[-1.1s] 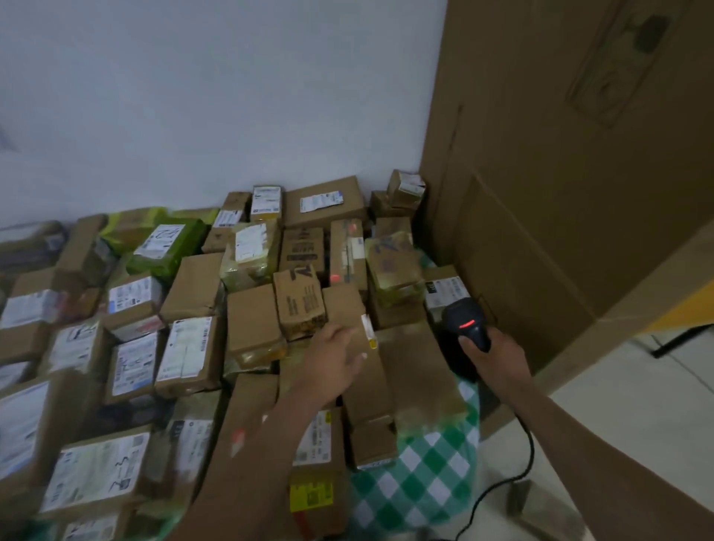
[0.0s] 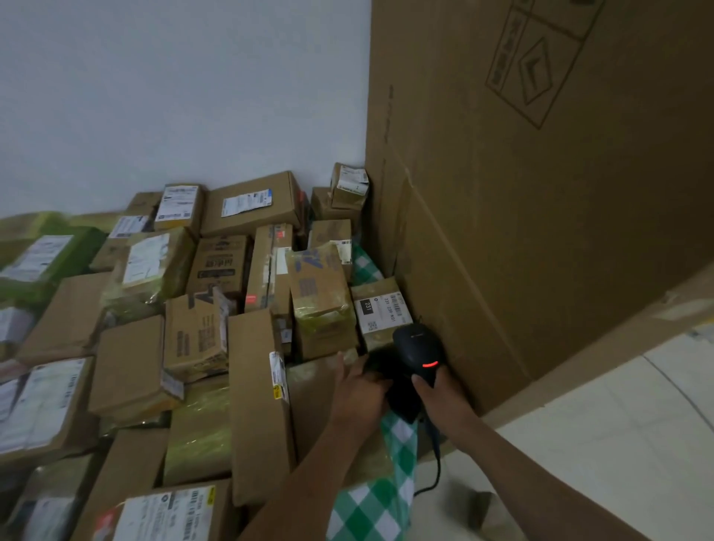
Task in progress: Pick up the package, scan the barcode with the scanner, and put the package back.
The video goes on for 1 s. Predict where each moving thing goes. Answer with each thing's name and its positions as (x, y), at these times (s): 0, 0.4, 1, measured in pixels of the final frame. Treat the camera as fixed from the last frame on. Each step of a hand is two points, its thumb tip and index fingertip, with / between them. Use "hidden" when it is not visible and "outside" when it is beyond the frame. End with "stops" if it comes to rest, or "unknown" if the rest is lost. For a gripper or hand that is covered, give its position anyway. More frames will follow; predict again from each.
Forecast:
black handheld barcode scanner: (421, 351) (423, 364) (390, 363)
left hand: (389, 391)/(393, 377) (382, 400)/(389, 396) (351, 410)/(336, 367)
right hand: (415, 375)/(425, 373) (417, 388)/(426, 392) (387, 385)/(403, 390)

